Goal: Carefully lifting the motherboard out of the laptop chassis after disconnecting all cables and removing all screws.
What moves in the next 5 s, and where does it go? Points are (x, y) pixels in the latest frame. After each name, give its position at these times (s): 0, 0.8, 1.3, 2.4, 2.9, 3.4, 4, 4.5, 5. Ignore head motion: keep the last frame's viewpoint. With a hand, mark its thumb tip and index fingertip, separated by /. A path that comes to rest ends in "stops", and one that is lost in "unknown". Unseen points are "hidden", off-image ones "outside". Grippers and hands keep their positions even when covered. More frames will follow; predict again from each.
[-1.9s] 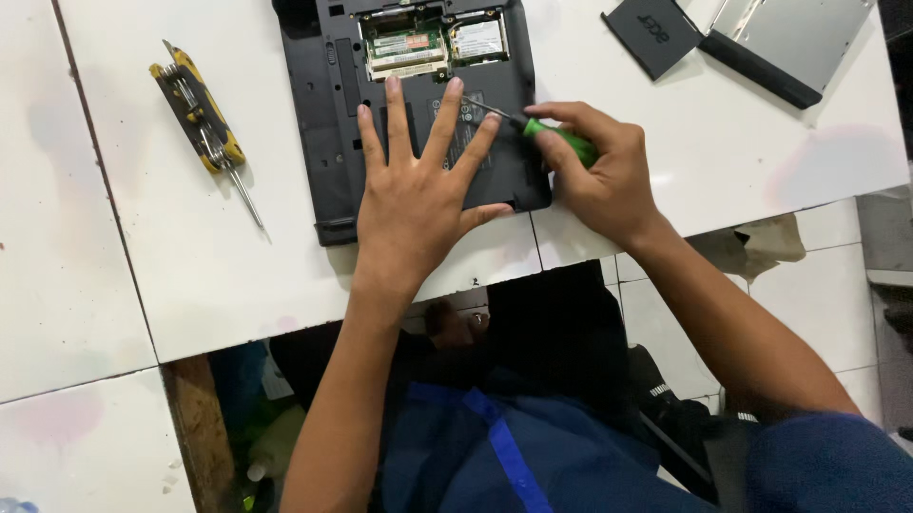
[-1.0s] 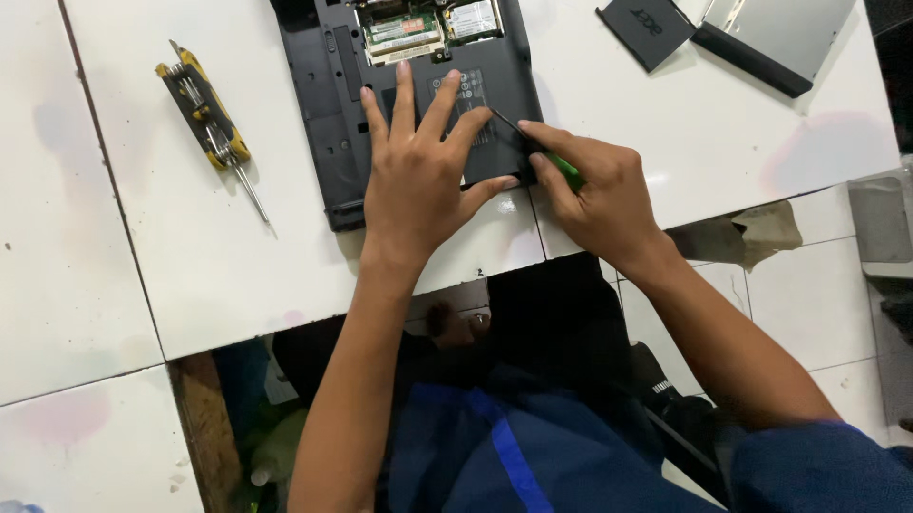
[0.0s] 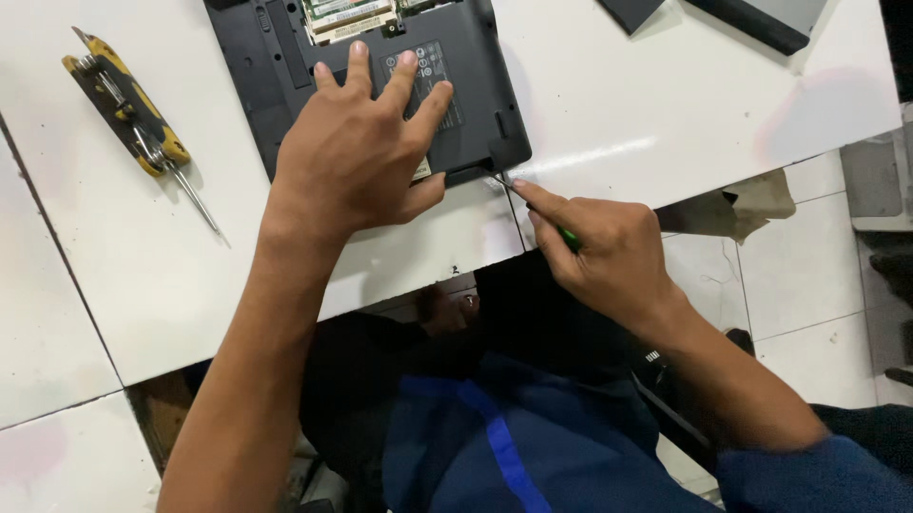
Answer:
green-handled screwdriver: (553, 222) (551, 218) (559, 216) (605, 198) (608, 193) (551, 198) (560, 185) (564, 219) (538, 162)
black Acer laptop: (371, 60) (371, 55) (369, 68) (373, 37) (372, 38) (369, 57) (369, 45) stops
left hand: (444, 187)/(448, 89) (431, 193)/(401, 104) (491, 159)/(494, 108) (520, 108)/(519, 35) (520, 112)/(519, 42) (497, 138)/(503, 105) (461, 212)/(478, 189) (474, 153)/(464, 116) (427, 191)/(430, 122)
right hand: (543, 222)/(521, 190) (548, 231)/(538, 202) (556, 218)/(548, 189) (602, 203)/(592, 163) (604, 196)/(593, 158) (540, 195)/(536, 165) (545, 184)/(535, 162) (551, 230)/(553, 215) (531, 180)/(518, 145)

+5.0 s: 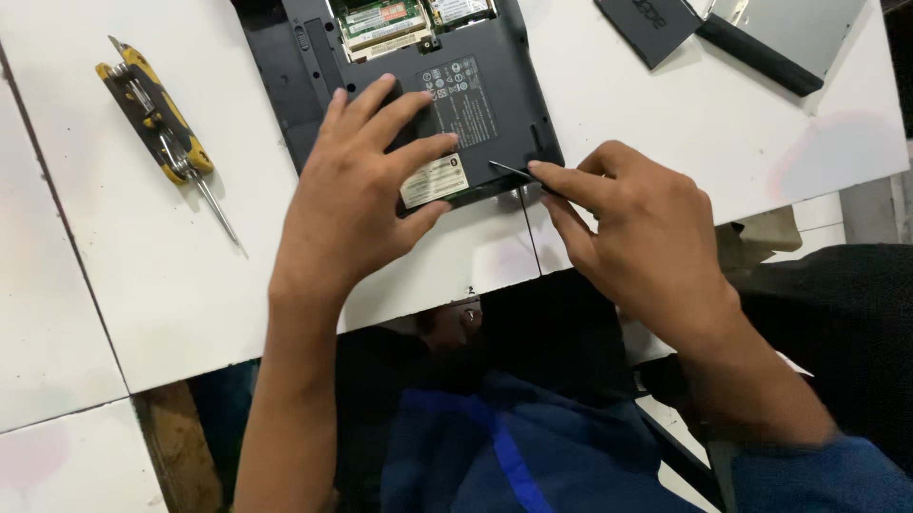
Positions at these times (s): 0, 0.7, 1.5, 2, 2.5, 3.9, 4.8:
green-handled screwdriver: (559, 191) (484, 182) (416, 93) (419, 76) (413, 77) (426, 32) (431, 33)
left hand: (447, 213)/(456, 147) (407, 128)/(419, 113) (370, 118)/(360, 100) (371, 106)/(354, 97) (349, 102)/(329, 102) (366, 100)/(255, 12) (379, 104)/(280, 10)
right hand: (551, 207)/(540, 173) (465, 200)/(461, 179) (382, 129)/(391, 87) (391, 110)/(400, 71) (387, 107)/(393, 68) (435, 54)/(455, 27) (440, 55)/(460, 35)

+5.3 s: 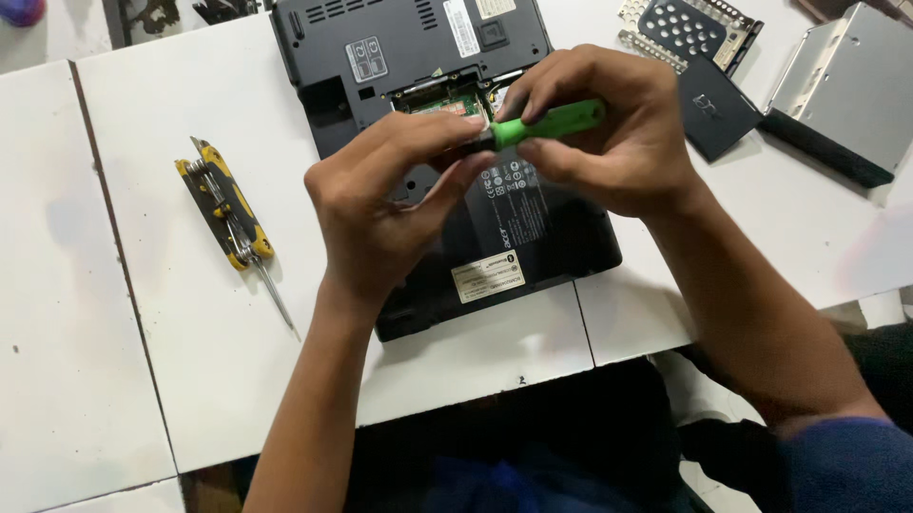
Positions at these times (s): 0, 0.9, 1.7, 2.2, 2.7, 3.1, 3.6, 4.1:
green-handled screwdriver: (511, 133) (518, 134) (509, 129) (519, 114) (519, 103) (539, 64) (571, 52) (601, 52)
left hand: (495, 165)/(478, 137) (498, 174)/(484, 155) (460, 167)/(445, 148) (430, 141)/(414, 124) (388, 121)/(377, 106) (330, 111)/(334, 80) (334, 68)/(276, 9) (357, 74)/(285, 25)
right hand: (521, 154)/(534, 124) (527, 129)/(516, 137) (498, 173)/(503, 128) (520, 129)/(524, 114) (515, 128)/(519, 103) (528, 93)/(549, 68) (546, 71)/(551, 42) (577, 50)/(556, 83)

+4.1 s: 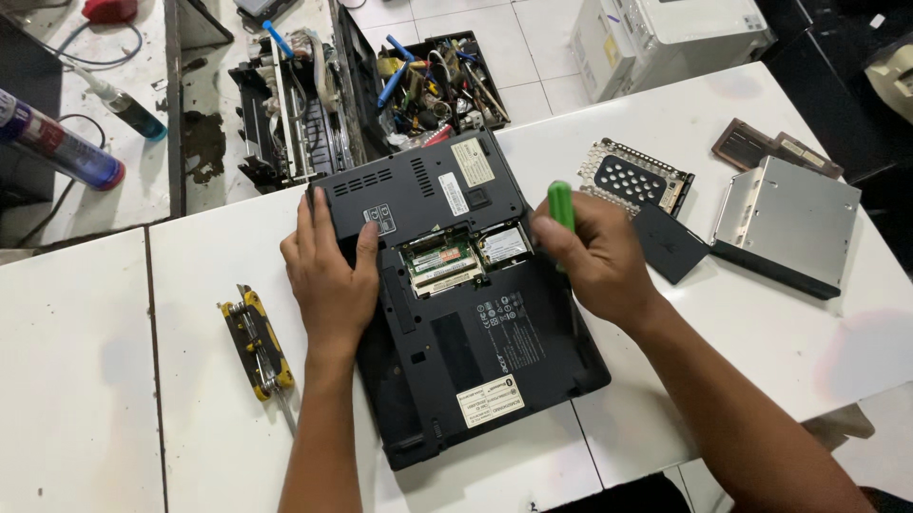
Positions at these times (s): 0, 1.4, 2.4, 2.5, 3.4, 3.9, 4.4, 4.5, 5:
green-handled screwdriver: (562, 221) (499, 308) (512, 273) (511, 267) (486, 238) (497, 274) (499, 245) (494, 236) (467, 261)
black Acer laptop: (455, 288) (470, 314) (498, 361) (497, 360) (486, 339) stops
left hand: (373, 232)/(318, 199) (388, 251)/(355, 191) (397, 245)/(383, 242) (404, 243)/(389, 231) (395, 241)/(399, 222) (438, 285)/(446, 272) (427, 284)/(439, 269) (439, 286)/(440, 280) (436, 276)/(429, 269)
right hand: (543, 221)/(531, 242) (499, 333)/(521, 350) (506, 270)/(484, 281) (509, 266)/(488, 275) (491, 238)/(475, 239) (491, 285)/(481, 272) (507, 263)/(506, 244) (503, 259)/(501, 236) (476, 285)/(467, 251)

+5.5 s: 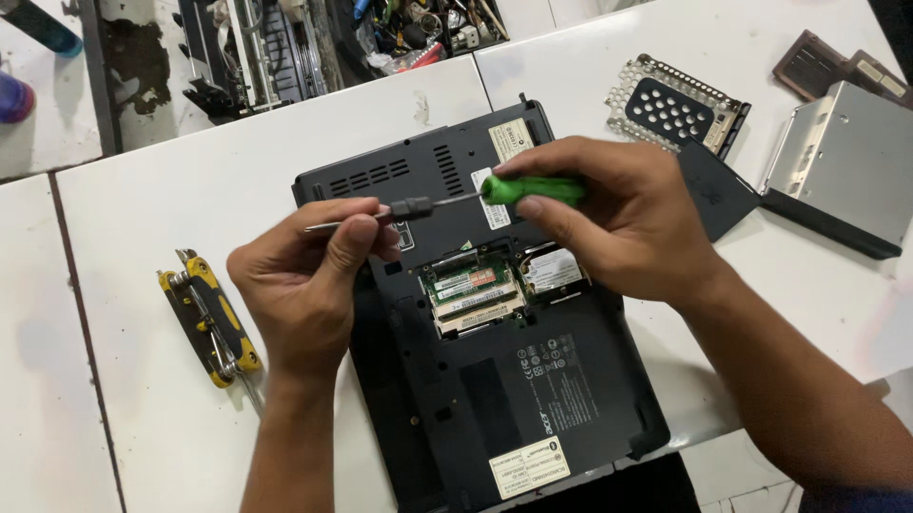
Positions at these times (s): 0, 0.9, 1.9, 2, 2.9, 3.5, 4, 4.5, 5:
green-handled screwdriver: (499, 190) (476, 213) (528, 192) (534, 189) (526, 197) (482, 249) (505, 243) (513, 257) (464, 256)
left hand: (371, 225)/(376, 216) (406, 238)/(397, 215) (436, 259)/(420, 230) (435, 255)/(411, 219) (439, 262)/(366, 194) (477, 288)/(445, 264) (456, 256)/(432, 237) (419, 315)/(421, 224) (402, 267)/(411, 214)
right hand: (522, 215)/(506, 180) (493, 236)/(479, 202) (532, 204)/(537, 179) (543, 201)/(547, 176) (540, 212)/(547, 183) (478, 278)/(477, 244) (504, 270)/(485, 250) (493, 278)/(486, 256) (479, 273)/(480, 257)

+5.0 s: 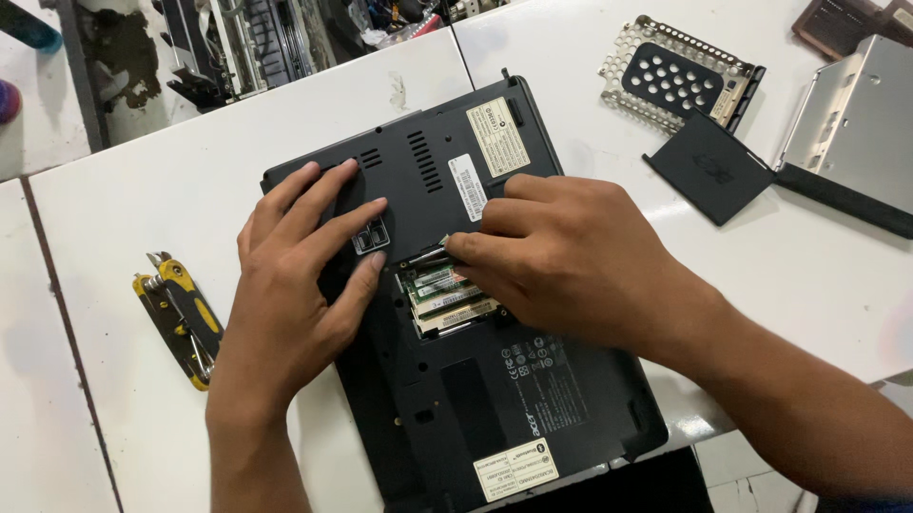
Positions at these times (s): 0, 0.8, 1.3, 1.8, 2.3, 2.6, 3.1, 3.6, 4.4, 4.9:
green-handled screwdriver: (439, 254) (445, 250) (417, 260) hidden hidden hidden hidden hidden hidden (446, 254)
left hand: (377, 266)/(384, 208) (381, 221)/(380, 164) (346, 201)/(358, 144) (344, 198)/(343, 134) (352, 199)/(344, 132) (429, 345)/(346, 147) (432, 349)/(352, 145) (432, 349)/(359, 146) (385, 244)/(379, 166) (353, 228)/(334, 155)
right hand: (457, 271)/(457, 254) (437, 299)/(454, 293) (440, 274)/(449, 276) (434, 283)/(419, 277) (433, 269)/(434, 271) (438, 268)/(427, 256) (444, 262)/(465, 254) (477, 250)/(457, 248) (453, 287)/(445, 274) (463, 273)/(459, 255)

